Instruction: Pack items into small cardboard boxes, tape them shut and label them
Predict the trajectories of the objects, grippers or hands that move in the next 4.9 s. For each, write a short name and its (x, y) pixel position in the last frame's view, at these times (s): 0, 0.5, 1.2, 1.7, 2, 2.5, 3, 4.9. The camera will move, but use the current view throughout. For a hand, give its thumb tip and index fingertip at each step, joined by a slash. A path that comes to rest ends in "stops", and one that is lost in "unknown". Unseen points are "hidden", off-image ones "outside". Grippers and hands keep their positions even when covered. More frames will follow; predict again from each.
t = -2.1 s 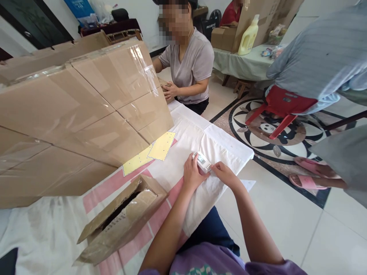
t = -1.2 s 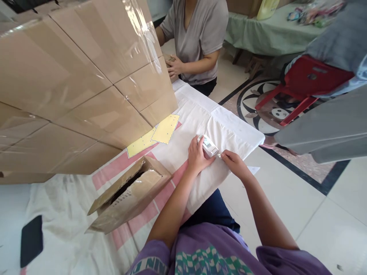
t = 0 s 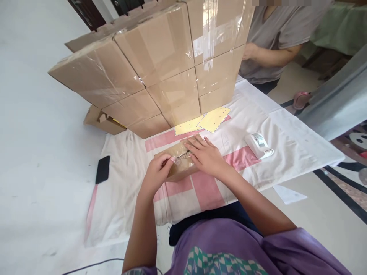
small cardboard box: (181, 159) (182, 159) (183, 162) (317, 162) (277, 107) (251, 87) stops
small cardboard box: (97, 118) (97, 118) (97, 118) (97, 118) (97, 118) (97, 118) (90, 118) hidden
left hand: (174, 158)/(173, 166) (177, 157)/(170, 159) (173, 155)/(168, 156) (160, 162)/(159, 170) (162, 164)/(162, 173) (133, 155)/(124, 154) (117, 122)/(98, 127) unknown

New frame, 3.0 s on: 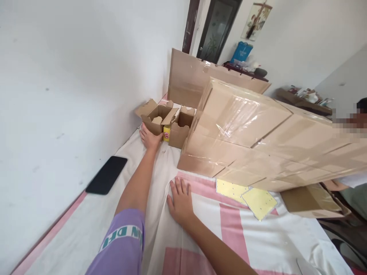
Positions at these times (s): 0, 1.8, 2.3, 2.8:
small cardboard box: (154, 118) hidden hidden outside
yellow product carton: (166, 134) hidden hidden outside

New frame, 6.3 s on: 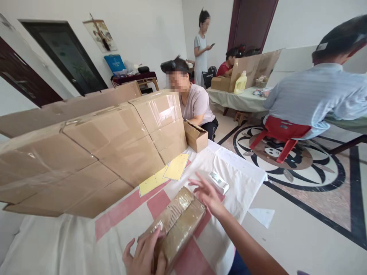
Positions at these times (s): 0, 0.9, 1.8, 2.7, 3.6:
right hand: (201, 190)/(199, 173) (222, 181)/(225, 185) (232, 188)/(233, 193) (246, 221)/(245, 230) (177, 208)/(169, 197)

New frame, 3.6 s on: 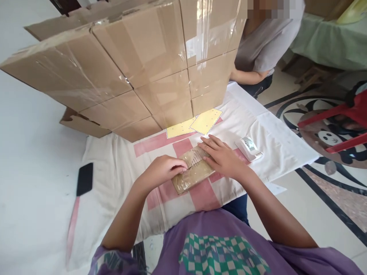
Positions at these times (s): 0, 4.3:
small cardboard box: (192, 170) (231, 93)
left hand: (184, 168)/(186, 173) (155, 156)/(157, 157)
right hand: (205, 157)/(198, 145) (179, 126)/(183, 113)

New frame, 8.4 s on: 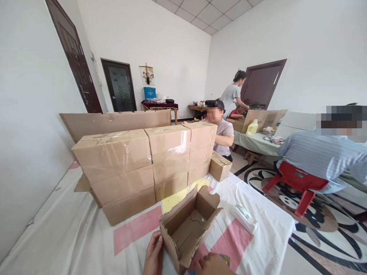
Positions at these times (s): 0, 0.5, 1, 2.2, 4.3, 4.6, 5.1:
small cardboard box: (189, 228) (190, 229) (191, 238) (200, 243) (192, 246) (193, 244) (197, 243)
blue and yellow snack bag: hidden hidden (179, 234) (198, 241) hidden hidden hidden
left hand: (162, 237)/(164, 234) (163, 238)/(165, 235) (165, 239)/(164, 237) (162, 247)/(166, 232) (173, 254)/(169, 248) (177, 254)/(174, 251) (202, 262)/(196, 250)

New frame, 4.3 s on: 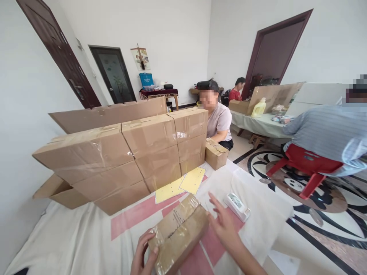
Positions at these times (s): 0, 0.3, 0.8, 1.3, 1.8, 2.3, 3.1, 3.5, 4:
small cardboard box: (179, 233) (180, 232) (179, 234) (189, 220) stops
white tape dispenser: (237, 206) (237, 206) (237, 206) (237, 206) (236, 207) (236, 207) (242, 212) (242, 211) (251, 213)
left hand: (154, 244)/(154, 237) (157, 245)/(158, 240) (177, 256)/(173, 243) (241, 218)/(237, 198) (240, 219)/(235, 198) (241, 222)/(236, 200) (246, 225)/(238, 201) (246, 225)/(238, 202) (250, 241)/(244, 224)
right hand: (209, 212)/(208, 195) (248, 215)/(245, 205) (253, 217)/(249, 209) (248, 208)/(243, 207) (242, 203)/(246, 210) (245, 202)/(247, 209) (255, 212)/(257, 220) (256, 215)/(257, 224) (260, 238)/(256, 244)

